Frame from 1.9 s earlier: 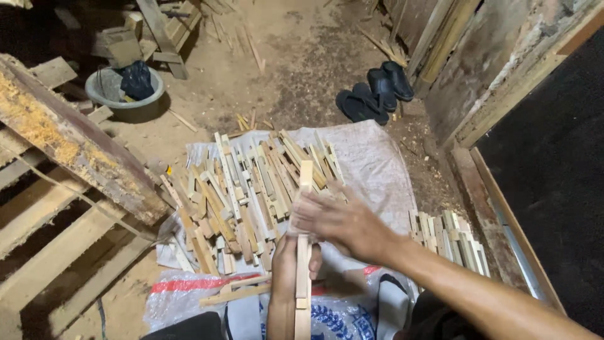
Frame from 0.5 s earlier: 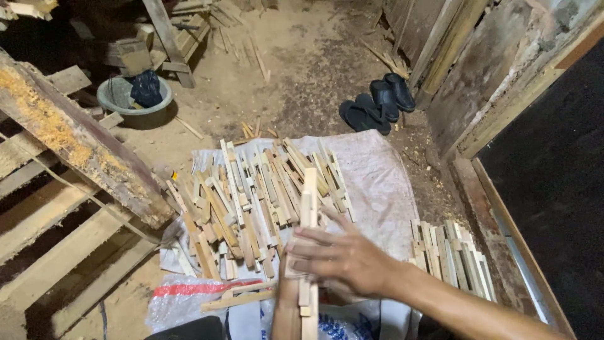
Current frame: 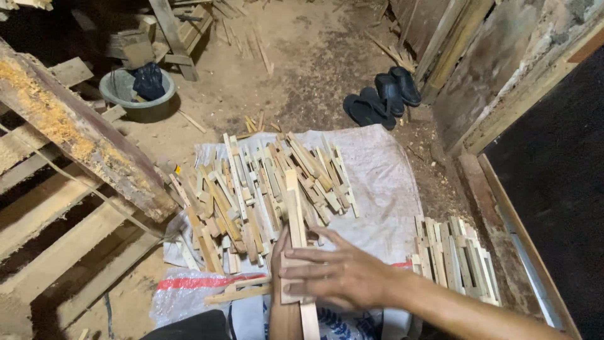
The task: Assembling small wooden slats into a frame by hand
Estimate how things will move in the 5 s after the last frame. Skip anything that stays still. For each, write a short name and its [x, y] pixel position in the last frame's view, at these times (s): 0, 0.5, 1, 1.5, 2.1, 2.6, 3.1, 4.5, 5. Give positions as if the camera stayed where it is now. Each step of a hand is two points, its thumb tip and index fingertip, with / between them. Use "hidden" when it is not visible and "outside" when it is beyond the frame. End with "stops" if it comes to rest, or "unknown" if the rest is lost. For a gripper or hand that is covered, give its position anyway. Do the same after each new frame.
wooden slat frame piece: [299, 247] [303, 251] [306, 251] [306, 250] [310, 250] [311, 244] [316, 247] [323, 241] [328, 246]
square of sandpaper: [295, 278] [298, 252] [305, 216] [321, 238] [322, 226] [320, 246] [326, 220] [327, 193] [342, 180]
left hand: [294, 230]/[307, 222] [275, 236]/[290, 219] [267, 222]/[294, 203] [296, 229]/[316, 220] [296, 227]/[310, 218] [295, 226]/[312, 222] [305, 227]/[306, 211] [303, 228]/[327, 222] [321, 234]/[329, 215]
right hand: [308, 297]/[285, 292] [309, 268]/[290, 266] [317, 237]/[301, 229] [319, 248]/[302, 255] [329, 235]/[303, 242] [323, 265]/[311, 268] [327, 242]/[313, 241] [332, 205]/[318, 195] [357, 188]/[345, 172]

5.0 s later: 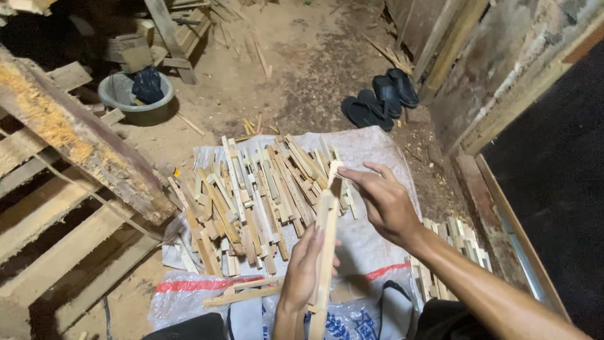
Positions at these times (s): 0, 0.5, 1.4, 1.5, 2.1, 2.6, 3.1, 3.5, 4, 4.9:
wooden slat frame piece: [326, 247] [331, 252] [331, 253] [330, 254] [318, 249] [309, 249] [318, 223] [296, 207] [291, 204] [289, 205]
square of sandpaper: [338, 181] [354, 176] [359, 172] [353, 180] [316, 200] [314, 220] [323, 184] [305, 259] [302, 249] [314, 247]
left hand: [318, 235]/[326, 217] [333, 240]/[339, 221] [331, 241]/[337, 221] [330, 240]/[338, 219] [292, 223]/[315, 213] [280, 224]/[308, 212] [287, 193]/[320, 197] [269, 181]/[295, 173] [260, 179]/[288, 168] [261, 186]/[275, 174]
right hand: [353, 189]/[341, 173] [352, 177]/[362, 176] [357, 177]/[371, 180] [353, 182]/[366, 185] [347, 205]/[321, 196] [336, 227]/[311, 211] [345, 189]/[327, 179] [330, 253]/[298, 254] [333, 241]/[302, 242] [318, 257]/[302, 242]

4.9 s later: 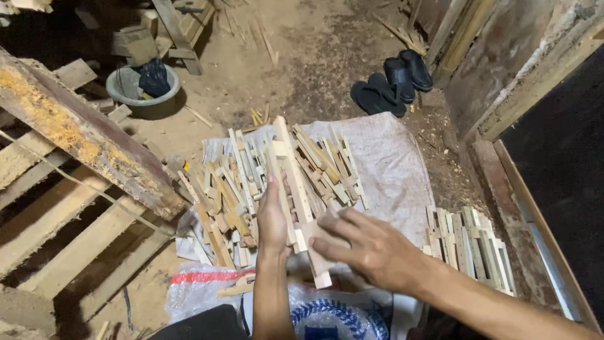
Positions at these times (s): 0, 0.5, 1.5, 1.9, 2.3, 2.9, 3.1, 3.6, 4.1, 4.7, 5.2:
wooden slat frame piece: [298, 200] [298, 203] [288, 212] [291, 217] [271, 229] [315, 235] [310, 242] [321, 242] [331, 252] stops
square of sandpaper: [324, 246] [322, 235] [304, 260] [299, 260] [294, 295] [316, 201] [308, 230] [327, 201] [340, 178] [351, 179] [355, 177]
left hand: [270, 182]/[284, 168] [272, 188]/[275, 176] [264, 192]/[270, 175] [272, 206]/[271, 192] [269, 210]/[271, 190] [307, 217]/[318, 213] [310, 215]/[321, 206] [315, 222]/[332, 215] [325, 224]/[338, 205] [331, 230]/[339, 211] [330, 228]/[335, 208]
right hand: [327, 256]/[312, 241] [327, 235]/[321, 242] [326, 264]/[298, 263] [306, 273]/[289, 261] [301, 301]/[282, 299] [328, 215]/[307, 205] [319, 241]/[296, 231] [334, 206]/[317, 201] [347, 183]/[330, 175] [347, 188]/[338, 175] [351, 187]/[342, 169]

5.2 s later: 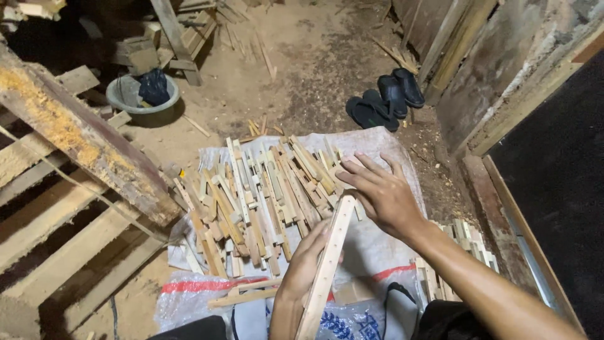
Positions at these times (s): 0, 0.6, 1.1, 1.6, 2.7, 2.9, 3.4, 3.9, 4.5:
wooden slat frame piece: [329, 260] [307, 245] [312, 241] [316, 244] [297, 233] [295, 244] [298, 247] [313, 246] [298, 248]
square of sandpaper: [351, 183] [299, 249] [314, 217] [327, 204] [302, 255] [300, 268] [295, 246] [320, 194] [304, 261]
left hand: [326, 234]/[332, 215] [307, 225]/[319, 220] [301, 225]/[316, 217] [308, 221]/[323, 209] [280, 221]/[303, 219] [274, 218]/[312, 213] [282, 226]/[318, 226] [304, 220]/[337, 251] [272, 226]/[302, 211]
right hand: [347, 193]/[339, 175] [316, 251]/[283, 255] [330, 220]/[300, 222] [335, 215]/[316, 203] [313, 275]/[295, 269] [313, 289]/[290, 278] [299, 269]/[280, 247] [333, 202]/[317, 197] [311, 272]/[290, 271]

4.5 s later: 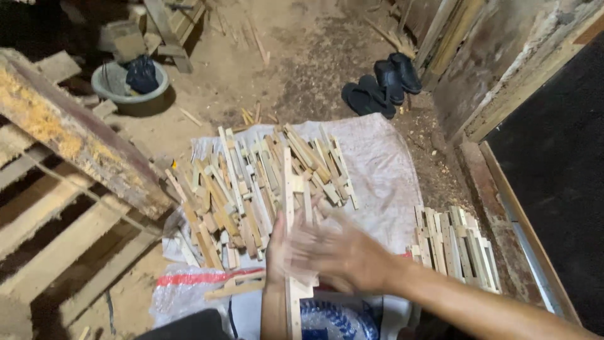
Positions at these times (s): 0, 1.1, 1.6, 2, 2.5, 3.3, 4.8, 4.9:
wooden slat frame piece: [293, 241] [304, 242] [305, 238] [361, 226] [451, 241] [475, 269] hidden hidden
square of sandpaper: [299, 255] [314, 202] [349, 195] [376, 219] [448, 223] [475, 247] [303, 178] [288, 176]
left hand: [267, 220]/[298, 204] [292, 220]/[316, 210] [294, 214]/[309, 197] [356, 220]/[360, 203] [429, 228]/[433, 226] [475, 243]/[484, 257] [298, 182]/[303, 177] [282, 178]/[286, 172]
right hand: [307, 266]/[285, 266] [327, 215]/[305, 205] [368, 183]/[368, 207] [387, 207]/[376, 221] [457, 218]/[456, 235] [492, 244]/[479, 248] [308, 181]/[313, 184] [295, 185]/[297, 187]

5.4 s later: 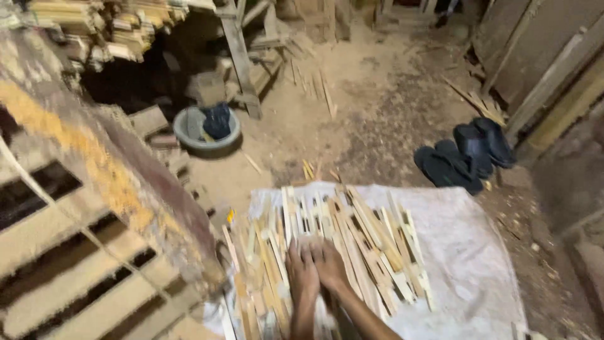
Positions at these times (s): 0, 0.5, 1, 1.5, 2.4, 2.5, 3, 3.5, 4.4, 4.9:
square of sandpaper: [311, 246] [308, 259] [315, 278] [343, 324] outside [414, 302] [409, 313] outside outside [426, 284]
wooden slat frame piece: hidden [305, 242] [311, 264] [320, 277] [385, 321] [394, 330] [393, 326] [375, 320] [376, 322] outside
left hand: [303, 248]/[293, 238] [308, 260]/[291, 255] [305, 280]/[312, 281] [318, 282]/[335, 278] [336, 325]/[370, 289] [343, 321]/[387, 294] [344, 317]/[382, 297] [330, 320]/[357, 301] [317, 322]/[363, 294] [360, 326]/[406, 304]
right hand: [310, 250]/[312, 247] [311, 264]/[309, 263] [319, 291]/[320, 280] [344, 330]/[354, 338] outside [429, 322]/[397, 293] [409, 326]/[388, 304] outside outside [428, 305]/[409, 278]

